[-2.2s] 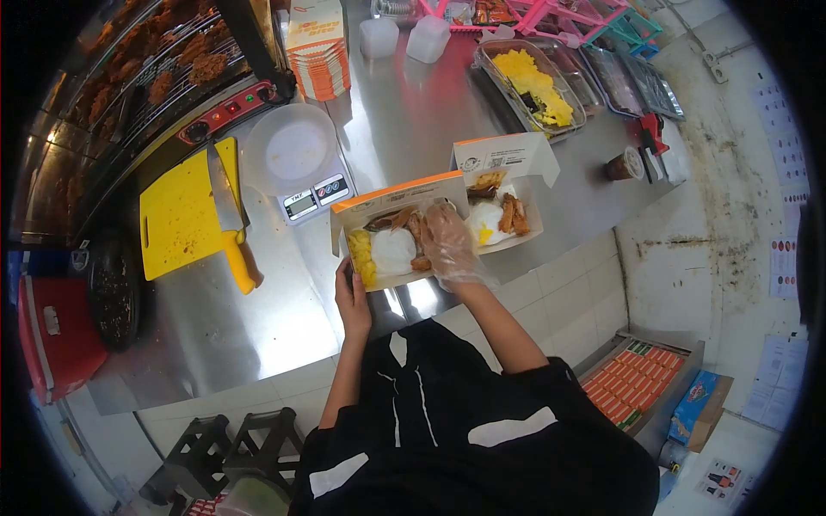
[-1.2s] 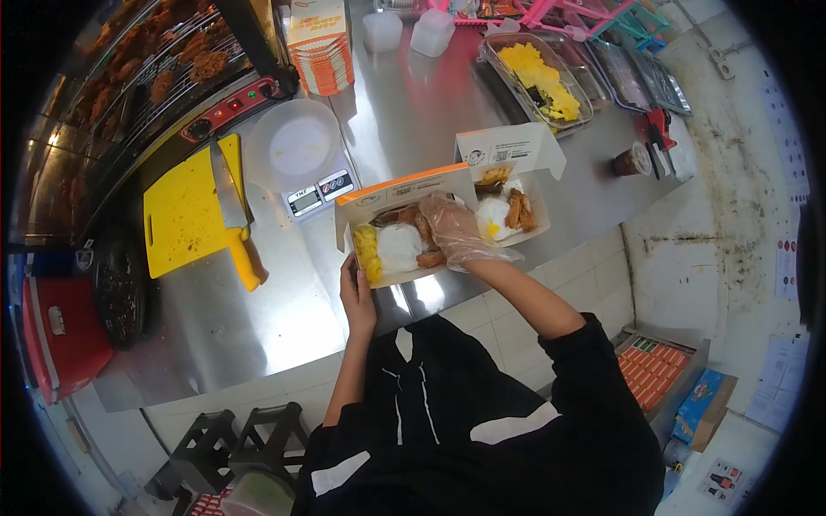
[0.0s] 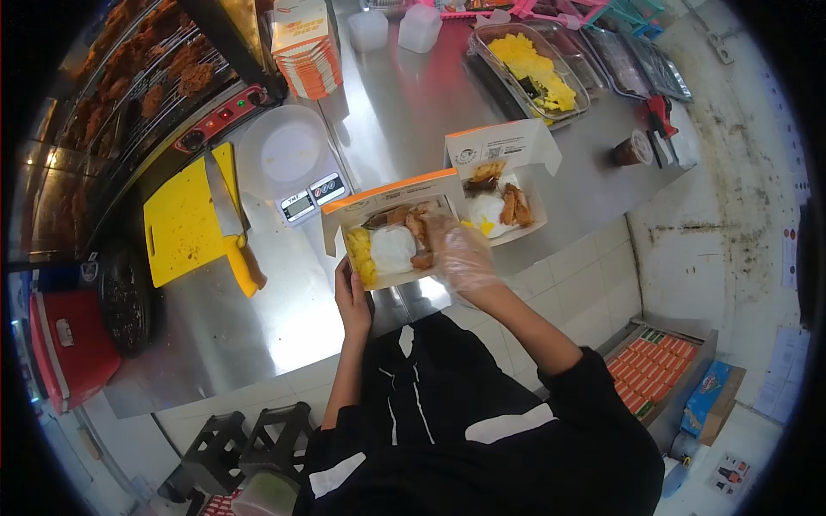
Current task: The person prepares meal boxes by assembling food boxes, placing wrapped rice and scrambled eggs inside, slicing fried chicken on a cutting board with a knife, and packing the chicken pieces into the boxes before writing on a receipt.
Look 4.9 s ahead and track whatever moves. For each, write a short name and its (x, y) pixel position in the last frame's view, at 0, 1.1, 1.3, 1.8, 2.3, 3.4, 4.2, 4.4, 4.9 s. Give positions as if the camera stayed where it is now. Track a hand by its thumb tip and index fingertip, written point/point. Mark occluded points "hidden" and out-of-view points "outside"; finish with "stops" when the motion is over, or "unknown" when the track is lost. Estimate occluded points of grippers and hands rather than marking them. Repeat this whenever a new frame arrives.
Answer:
fried chicken slice: (419, 230) (435, 235) (428, 231) (427, 218) (413, 223) (413, 223) (413, 223) (413, 223) hidden
fried chicken end piece: (422, 261) (422, 261) (422, 261) (422, 261) (422, 261) (422, 261) (423, 257) (418, 251) (414, 239)
right hand: (432, 244)/(431, 223) (436, 244)/(440, 254) (432, 251)/(440, 246) (427, 240)/(436, 223) (440, 248)/(444, 242) (437, 232)/(428, 236) (422, 262)/(430, 252) (420, 251)/(424, 246) (422, 256)/(415, 244)

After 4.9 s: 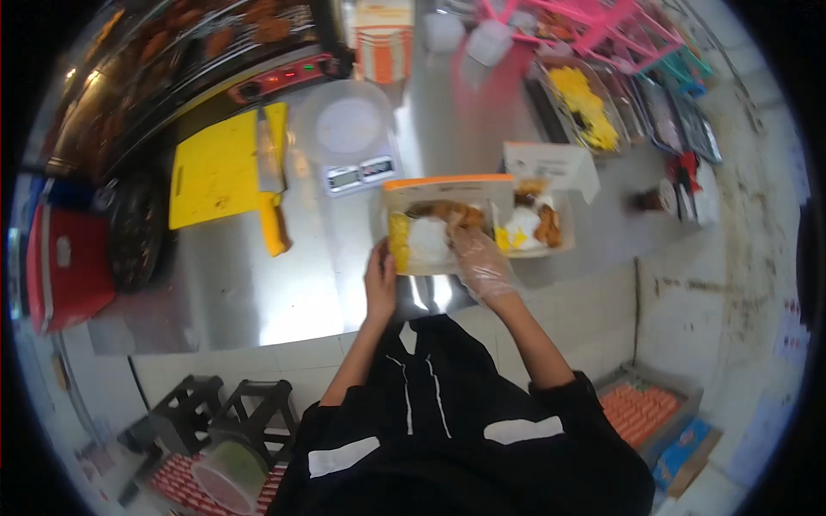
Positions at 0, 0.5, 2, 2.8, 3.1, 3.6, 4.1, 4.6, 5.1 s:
orange meal box with rice, egg and chicken: (439, 233) (442, 238) (442, 238) (442, 238) (442, 238) (442, 238) (442, 238) (480, 221) (565, 196)
orange Mang Katsu meal box: (534, 217) (534, 217) (534, 217) (534, 217) (534, 217) (534, 217) (534, 217) (554, 197) (670, 170)
yellow-handled knife: (270, 181) (270, 181) (226, 186) (231, 192) stops
sliding glass door of food warmer: hidden (61, 131) (94, 81) (214, 4) (218, 2) (218, 2) (218, 2) hidden hidden
white order receipt: hidden hidden hidden hidden hidden hidden (330, 243) (419, 184) (534, 169)
left hand: (389, 255)/(386, 241) (362, 326)/(360, 262) (102, 84)/(89, 74) (203, 0)/outside unknown
right hand: (459, 252)/(455, 239) (476, 152)/(550, 136) (238, 249)/(237, 220) (267, 268)/(283, 242) (272, 310)/(273, 288) (379, 384)/(387, 372) (559, 333)/(560, 315) (597, 226)/(594, 215) (686, 208)/(689, 203)

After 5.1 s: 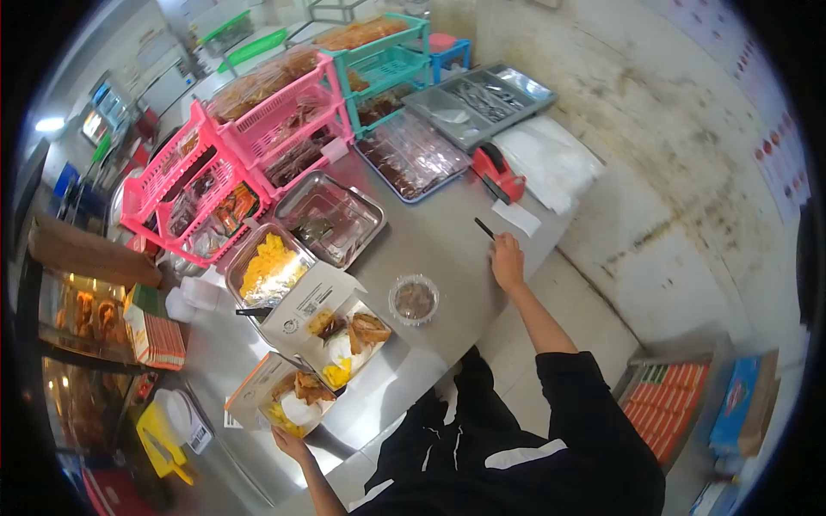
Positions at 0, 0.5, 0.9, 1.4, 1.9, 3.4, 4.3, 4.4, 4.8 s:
orange meal box with rice, egg and chicken: (290, 400) (327, 353) (369, 308) stops
white order receipt: (234, 415) (263, 363) (298, 366) (396, 401) (404, 377) (419, 360) stops
black pen: (487, 231) (473, 242) (520, 239) (392, 333) (425, 341) (456, 316) (445, 343) (451, 342) (450, 349)
plastic cup of brown drink: (413, 301) (449, 272) (489, 232) (492, 213) stops
left hand: (274, 425)/(272, 419) (305, 382)/(306, 376) (334, 363)/(322, 363) (411, 428)/(394, 413) (424, 403)/(402, 388) (425, 375)/(401, 360) (431, 379)/(397, 360) (431, 380)/(397, 360) unknown
right hand: (495, 247)/(495, 235) (474, 252)/(472, 254) (511, 219)/(504, 224) (402, 329)/(396, 326) (422, 345)/(413, 339) (429, 324)/(418, 325) (411, 347)/(422, 351) (417, 347)/(429, 350) (418, 356)/(429, 357)

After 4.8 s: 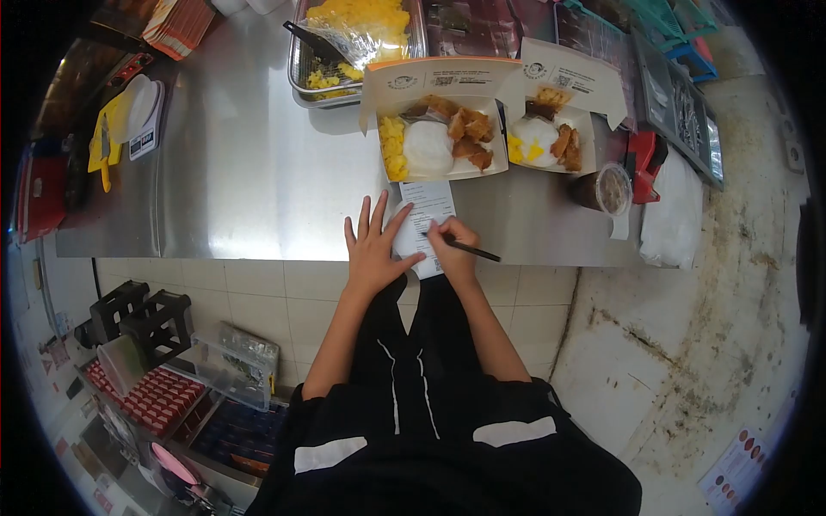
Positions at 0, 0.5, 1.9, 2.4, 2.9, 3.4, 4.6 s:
orange Mang Katsu meal box: (552, 129) (552, 129) (558, 131) (552, 211) (575, 232) (580, 237) (570, 217)
white order receipt: (427, 229) (428, 229) (450, 219) stops
black pen: (465, 248) (482, 250) (380, 192) stops
right hand: (431, 224)/(440, 235) (446, 224)/(452, 237) (591, 169)/(591, 162) (579, 251)/(574, 241) (600, 244)/(602, 222) (602, 258)/(609, 234) (582, 256)/(586, 237)

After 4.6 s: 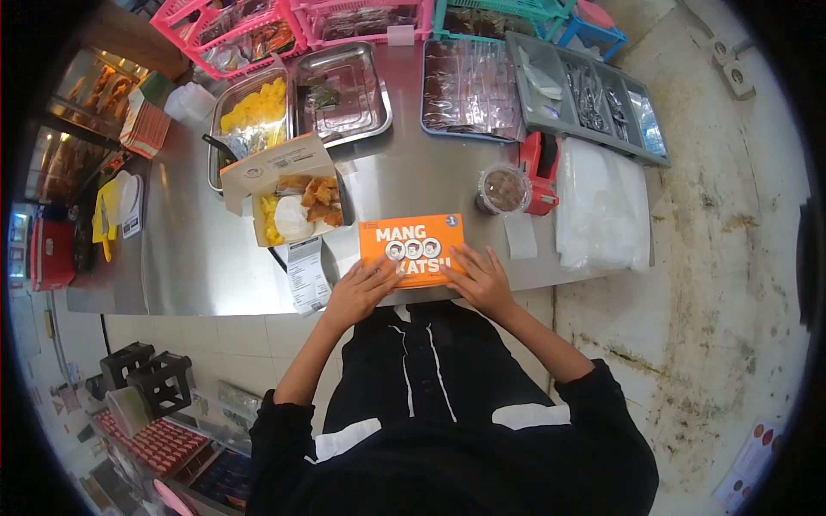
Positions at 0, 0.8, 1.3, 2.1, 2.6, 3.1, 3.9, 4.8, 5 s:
orange Mang Katsu meal box: (412, 250) (411, 194) stops
strip of white printed labels: hidden hidden hidden hidden hidden hidden (155, 498) outside (135, 505)
left hand: (385, 291)/(398, 272) (420, 227)/(415, 217) (386, 271)/(391, 256) (213, 449)/(209, 445) (180, 465)/(178, 463) (177, 480)/(177, 480) (154, 475)/(157, 474) (138, 502)/(145, 510) (133, 501)/(142, 513)
right hand: (452, 285)/(446, 265) (572, 221)/(566, 217) (476, 337)/(469, 334) (245, 373)/(247, 373) (142, 376)/(146, 379) (114, 464)/(117, 466) (154, 501)/(156, 499) outside outside

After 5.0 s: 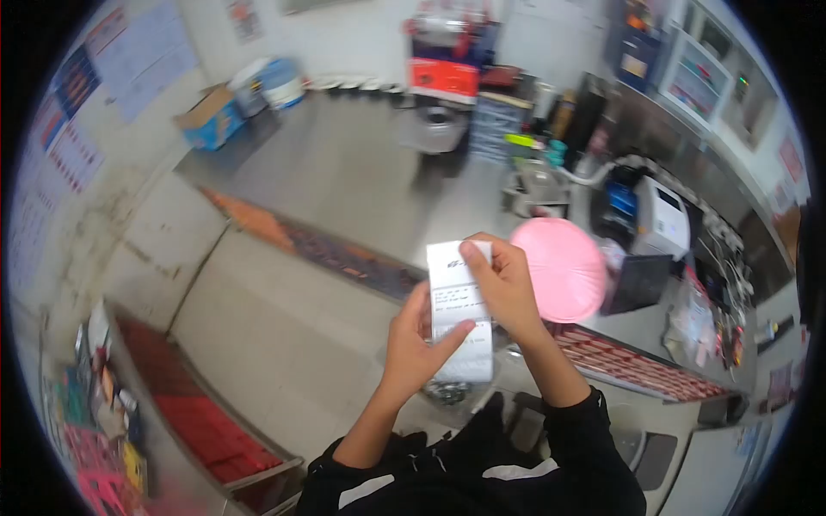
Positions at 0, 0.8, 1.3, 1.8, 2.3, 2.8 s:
strip of white printed labels: (460, 310) (133, 335) (104, 331) (88, 344) (76, 337) (71, 347)
single white printed label: (463, 364) (145, 362) (112, 351) (95, 345) (85, 340) (83, 338)
left hand: (468, 325)/(442, 276) (156, 370)/(150, 355) (109, 332)/(109, 328) (89, 343)/(88, 340) (85, 338)/(86, 342) (75, 349)/(77, 350)
right hand: (461, 248)/(450, 260) (114, 297)/(115, 291) (102, 328)/(98, 327) (84, 340)/(85, 343) (65, 330)/(64, 332) (71, 341)/(69, 343)

